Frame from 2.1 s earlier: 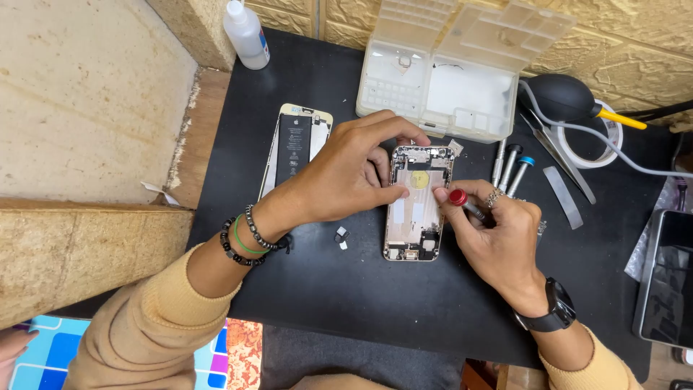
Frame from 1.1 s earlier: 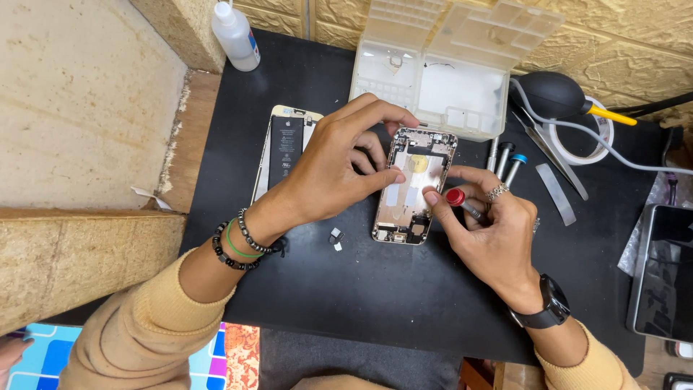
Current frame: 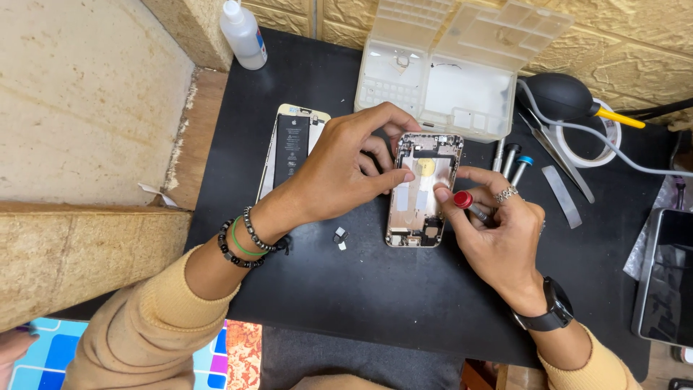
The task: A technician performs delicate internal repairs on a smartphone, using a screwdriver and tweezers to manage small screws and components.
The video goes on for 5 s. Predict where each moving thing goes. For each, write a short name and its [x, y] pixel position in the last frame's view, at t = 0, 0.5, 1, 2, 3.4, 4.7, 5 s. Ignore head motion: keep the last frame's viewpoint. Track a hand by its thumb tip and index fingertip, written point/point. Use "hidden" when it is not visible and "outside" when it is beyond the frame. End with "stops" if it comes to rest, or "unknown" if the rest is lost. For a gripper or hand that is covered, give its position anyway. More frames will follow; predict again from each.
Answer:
open smartphone rear housing: [423, 190] [421, 197] [423, 199] [421, 199] [420, 212] [413, 228] [411, 220]
red-capped silver screwdriver: [478, 211] [475, 213] [477, 213] [476, 213] [479, 213] [540, 199] [577, 195]
left hand: [413, 177]/[417, 135] [413, 184]/[411, 145] [413, 164]/[418, 145] [414, 187]/[424, 147] [411, 169]/[411, 159] [393, 177]/[396, 178] [395, 172]/[393, 171]
right hand: [442, 190]/[457, 175] [427, 200]/[456, 176] [442, 191]/[458, 172] [427, 201]/[457, 170] [437, 201]/[452, 180] [519, 161]/[548, 160] [551, 155]/[580, 155]

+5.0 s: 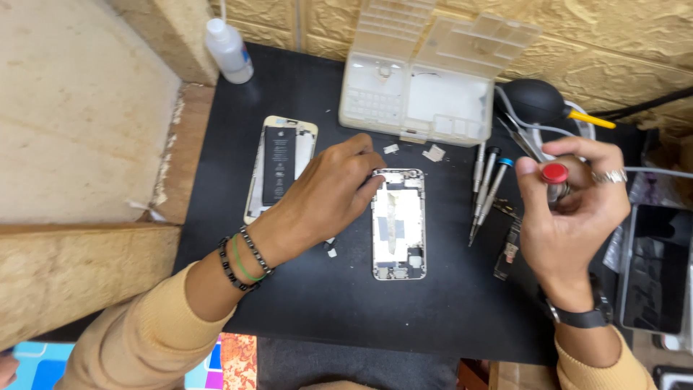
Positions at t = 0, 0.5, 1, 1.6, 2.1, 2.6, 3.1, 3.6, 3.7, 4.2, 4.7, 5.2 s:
red-capped silver screwdriver: [553, 192] [579, 222] [551, 227] [541, 221] [542, 223] [544, 223] [552, 227] [564, 223] [563, 222] [570, 219] [571, 202] [501, 159]
narrow phone logic board: [509, 249] [509, 249] [509, 249] [511, 244] [511, 241] [511, 244] [519, 243] [524, 240] [522, 237] [521, 239] [513, 239] [453, 210]
left hand: [380, 177]/[378, 176] [381, 165]/[382, 161] [381, 163]/[382, 160] [369, 156]/[373, 157] [368, 150]/[372, 151] [371, 153]/[376, 151] [373, 154]/[378, 150] [357, 129]/[364, 133] [352, 127]/[362, 132] [372, 156]/[377, 149] [372, 170]/[370, 175] [370, 165]/[372, 167]
right hand: [527, 155]/[554, 155] [527, 217]/[536, 203] [507, 220]/[513, 205] [514, 215]/[514, 208] [524, 217]/[522, 213] [513, 217]/[518, 200] [534, 218]/[537, 216] [538, 215]/[531, 199] [537, 213]/[533, 197] [526, 212]/[527, 202] [520, 214]/[524, 202] [454, 180]/[448, 166]

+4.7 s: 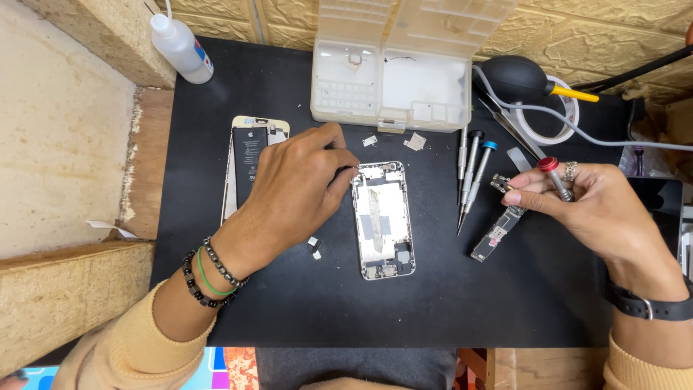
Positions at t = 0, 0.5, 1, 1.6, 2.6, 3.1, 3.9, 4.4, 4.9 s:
red-capped silver screwdriver: [560, 184] [484, 145] [428, 139] [418, 150] [407, 154] [417, 171] [419, 180] [430, 174] [428, 174]
narrow phone logic board: [502, 225] [438, 202] [401, 204] [401, 213] stops
left hand: [352, 166]/[351, 171] [349, 161]/[351, 163] [355, 224]/[361, 159] [367, 255]/[350, 172] [356, 210]/[349, 181] [340, 181]/[347, 182] [358, 178]/[349, 182] [365, 180]/[356, 180] [360, 175]/[355, 179]
right hand: [508, 200]/[511, 187] [437, 172]/[430, 156] [388, 174]/[382, 165] [384, 185]/[375, 176] [374, 192]/[368, 180] [373, 190]/[371, 173] [372, 194]/[375, 173] [386, 186]/[384, 171] [381, 186]/[382, 172]

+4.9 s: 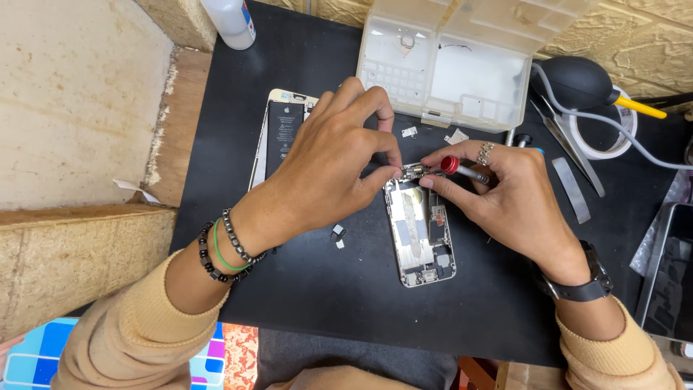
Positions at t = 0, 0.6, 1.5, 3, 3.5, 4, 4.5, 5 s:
red-capped silver screwdriver: [474, 174] [524, 175] [483, 187] [473, 184] [473, 185] [495, 181] [499, 169] [500, 164]
left hand: [399, 168]/[394, 170] [393, 167]/[386, 175] [394, 167]/[384, 175] [392, 210]/[374, 190] [389, 200]/[380, 186] [391, 203]/[388, 185] [395, 186]/[369, 190] [400, 206]/[392, 185]
right hand: [421, 182]/[423, 166] [543, 166]/[525, 155] [489, 189]/[504, 186] [485, 184]/[498, 178] [485, 185]/[499, 178] [506, 178]/[522, 174] [522, 165]/[533, 165] [529, 161]/[516, 156]

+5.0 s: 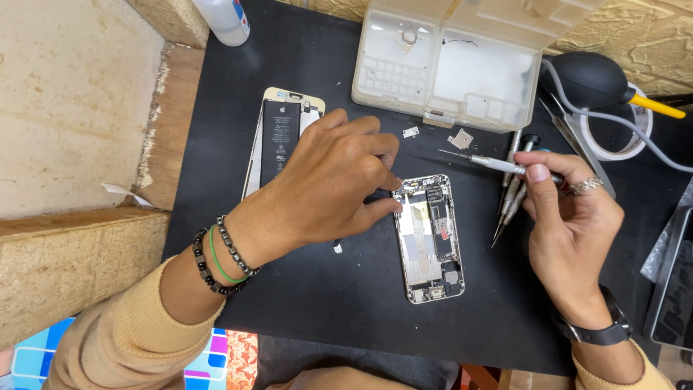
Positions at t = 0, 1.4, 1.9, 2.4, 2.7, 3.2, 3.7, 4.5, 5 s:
red-capped silver screwdriver: [506, 167] [453, 186] [442, 197] [439, 194] [442, 194] [451, 196] [489, 180] [524, 196] [523, 195]
left hand: [400, 210]/[392, 188] [402, 216]/[397, 187] [401, 217]/[392, 185] [411, 220]/[396, 187] [413, 221]/[400, 187] [415, 221]/[405, 186] [411, 221]/[408, 182] [414, 222]/[411, 182] [415, 220]/[412, 189]
right hand: [536, 164]/[523, 158] [424, 199]/[430, 182] [427, 198]/[416, 188] [432, 194]/[427, 182] [435, 194]/[431, 184] [437, 194]/[426, 190] [475, 192]/[482, 176] [500, 188]/[530, 204] [499, 184]/[526, 197]

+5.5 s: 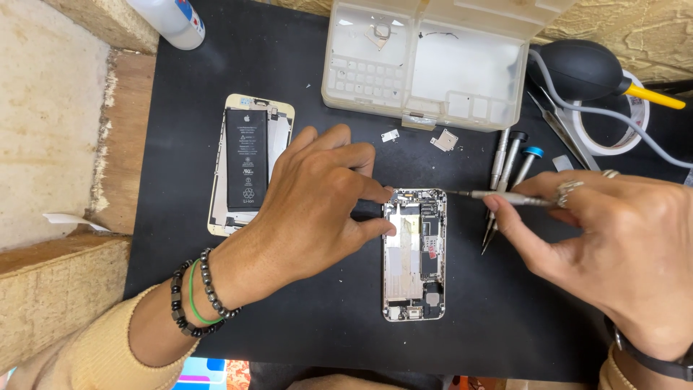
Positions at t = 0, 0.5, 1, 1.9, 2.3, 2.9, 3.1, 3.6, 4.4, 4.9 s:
red-capped silver screwdriver: [514, 198] [453, 202] [458, 197] [432, 265] [458, 218] [435, 215] [431, 214] [423, 221] [427, 223] [459, 206]
right hand: [495, 188]/[519, 201] [449, 201]/[438, 190] [451, 196]/[438, 191] [437, 266]/[415, 257] [445, 216]/[447, 208] [427, 215]/[432, 199] [429, 212]/[430, 198] [413, 220]/[413, 203] [419, 216]/[420, 203] [450, 201]/[437, 194]

